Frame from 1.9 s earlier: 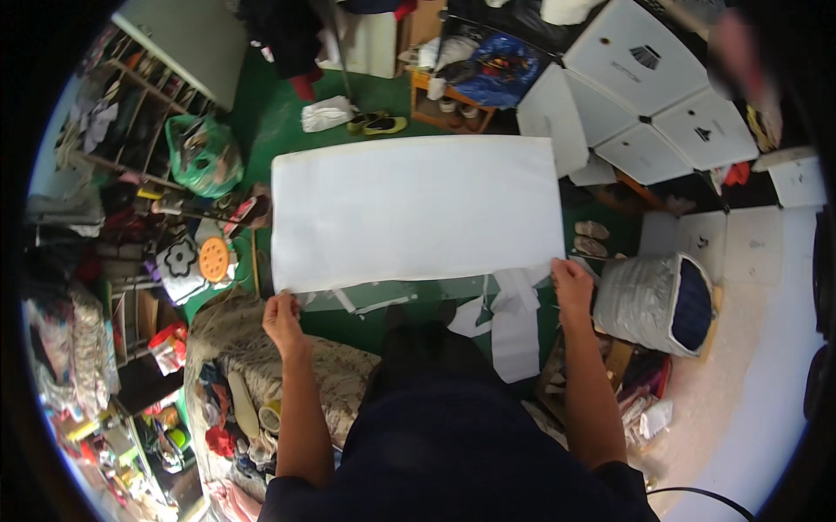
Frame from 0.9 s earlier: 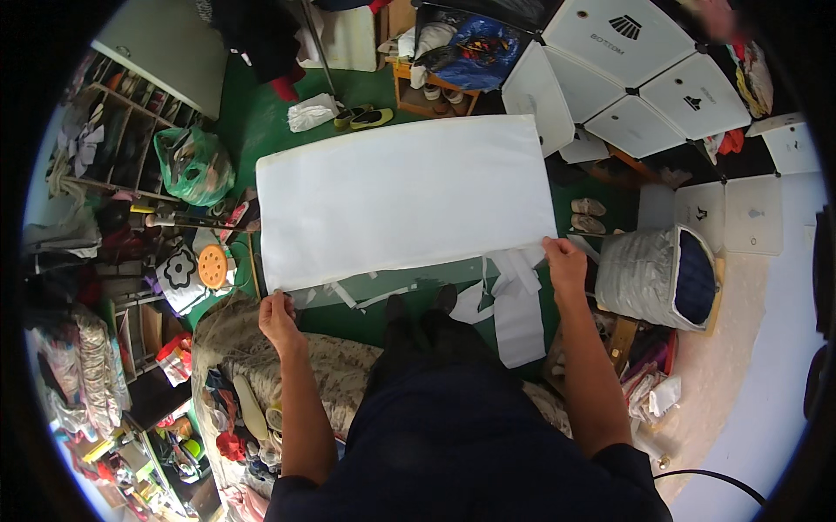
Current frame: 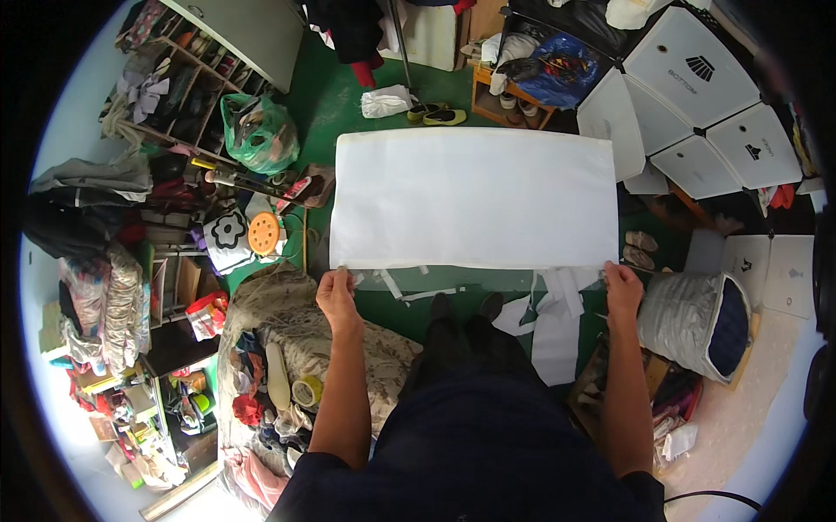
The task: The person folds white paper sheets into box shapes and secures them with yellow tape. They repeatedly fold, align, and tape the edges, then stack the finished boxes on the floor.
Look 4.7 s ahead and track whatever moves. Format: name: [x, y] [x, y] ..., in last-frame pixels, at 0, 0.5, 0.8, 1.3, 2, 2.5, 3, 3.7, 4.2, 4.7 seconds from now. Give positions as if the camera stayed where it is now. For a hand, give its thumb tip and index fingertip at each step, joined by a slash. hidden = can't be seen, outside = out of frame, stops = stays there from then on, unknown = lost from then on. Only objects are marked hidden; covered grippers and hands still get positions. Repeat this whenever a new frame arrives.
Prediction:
left hand: [340, 268]/[346, 280] [340, 266]/[347, 280] [340, 266]/[347, 281] [337, 264]/[344, 278] [335, 264]/[342, 282] [333, 264]/[340, 280] [339, 265]/[346, 276] [355, 278]/[354, 290] [464, 311]/[473, 270] [370, 302]/[362, 259]
right hand: [609, 264]/[605, 274] [608, 263]/[606, 271] [607, 262]/[607, 271] [604, 261]/[608, 272] [602, 263]/[605, 276] [615, 264]/[605, 277] [586, 266]/[583, 276] [518, 263]/[516, 275] [497, 259]/[497, 274] [568, 258]/[567, 265]

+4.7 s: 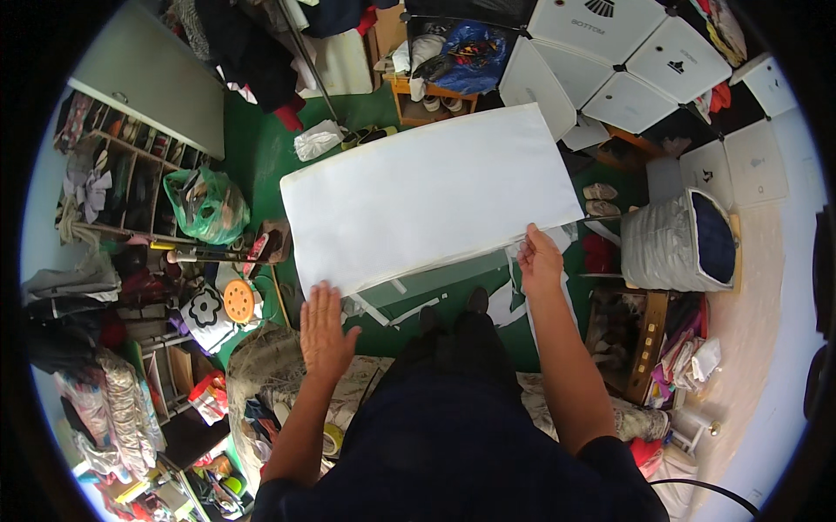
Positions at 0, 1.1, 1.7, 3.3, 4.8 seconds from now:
large white paper sheet: [428, 196] [480, 187] [488, 182] [493, 180] [486, 175]
left hand: [356, 330]/[336, 289] [536, 234]/[560, 206] [570, 213]/[571, 212] [562, 226]/[571, 216] [558, 225]/[568, 218]
right hand: [532, 225]/[533, 233] [561, 235]/[555, 237] [551, 232]/[541, 230] [547, 205]/[538, 193] [497, 207]/[491, 195]

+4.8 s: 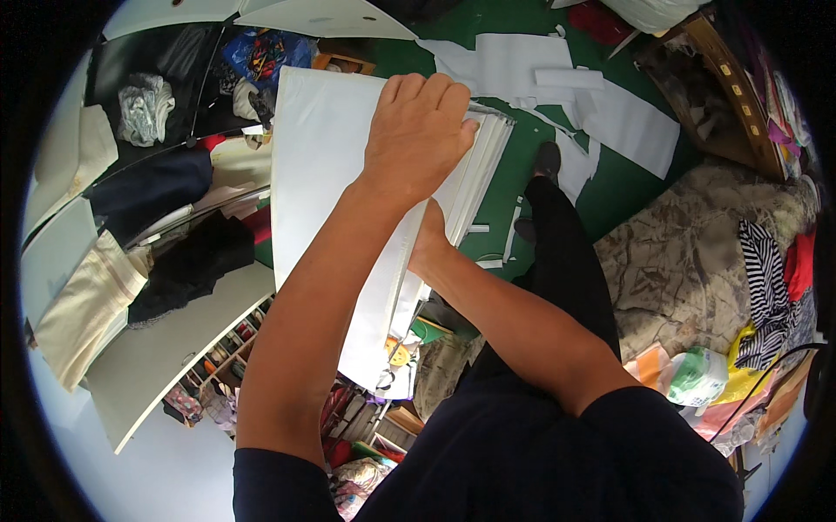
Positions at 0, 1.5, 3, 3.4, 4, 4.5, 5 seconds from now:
large white paper sheet: [333, 202] [350, 219] [344, 216] [340, 223] [337, 229] [333, 252] [337, 261]
left hand: [464, 124]/[462, 102] [418, 335]/[389, 311] unknown
right hand: [400, 178]/[382, 177] [399, 239]/[384, 239] [410, 261]/[413, 264] [406, 205]/[422, 215] [430, 104]/[433, 111] [391, 270]/[405, 266] [387, 241]/[399, 235]

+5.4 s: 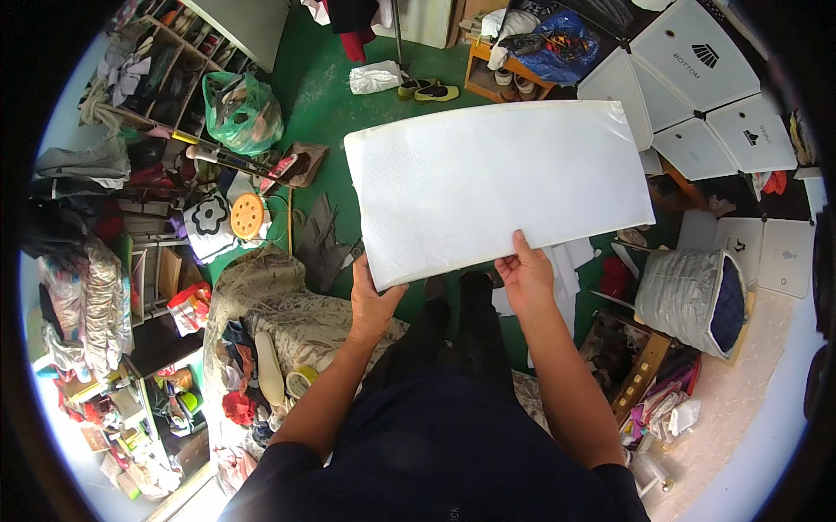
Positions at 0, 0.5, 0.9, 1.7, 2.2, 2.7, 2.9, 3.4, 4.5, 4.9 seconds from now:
large white paper sheet: [502, 181] [501, 195] [501, 195] [493, 194] stops
left hand: [402, 282]/[377, 253] [403, 287]/[378, 264] [404, 289]/[380, 264] [406, 292]/[390, 270] [405, 305]/[399, 280] [408, 309]/[407, 285] [406, 296]/[406, 277] [400, 275]/[402, 265] [400, 300]/[391, 266] [397, 290]/[384, 261]
right hand: [518, 230]/[515, 234] [465, 265]/[467, 261] [436, 273]/[442, 266] [439, 273]/[443, 268] [433, 277]/[440, 273] [422, 295]/[423, 287] [421, 293]/[422, 285] [422, 296]/[420, 291] [412, 295]/[412, 283] [409, 285]/[411, 268]

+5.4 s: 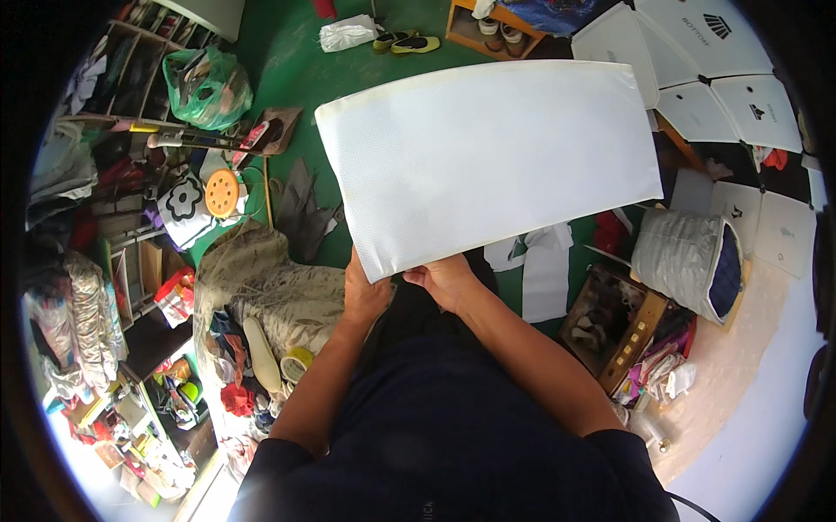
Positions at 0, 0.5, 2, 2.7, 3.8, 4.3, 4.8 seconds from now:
large white paper sheet: [490, 157] [491, 155] [506, 141] [455, 122] [478, 124] [484, 123] [490, 119]
left hand: [388, 260]/[372, 234] [381, 260]/[369, 235] [365, 259]/[384, 251] [315, 217]/[332, 207] [433, 205]/[439, 200] [338, 227]/[333, 220] [339, 276]/[334, 272]
right hand: [409, 249]/[407, 239] [431, 251]/[421, 254] [619, 192]/[616, 197] [644, 206]/[641, 203] [649, 195]/[644, 194] [627, 195]/[607, 201] [561, 208]/[548, 220]

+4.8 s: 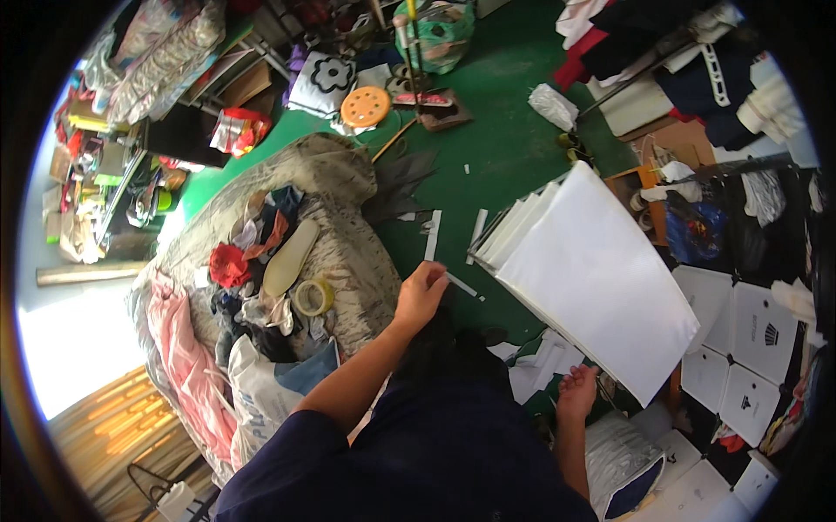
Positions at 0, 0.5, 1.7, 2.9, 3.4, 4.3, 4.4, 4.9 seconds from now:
yellow tape roll: [312, 296] [314, 294] [512, 335] [579, 436] [577, 443] [565, 447] [565, 447] [564, 469]
left hand: [443, 279]/[440, 271] [324, 317]/[318, 305] [486, 360]/[486, 351] [551, 450]/[554, 448] [550, 459]/[556, 458] [543, 449]/[550, 446] [542, 448]/[549, 445] [557, 462]/[565, 459]
right hand: [596, 367]/[580, 367] [528, 333]/[525, 335] [520, 365]/[537, 354] [575, 458]/[584, 457] [576, 460]/[582, 463] [561, 465]/[566, 470] [559, 467]/[565, 472] [571, 481]/[581, 478]

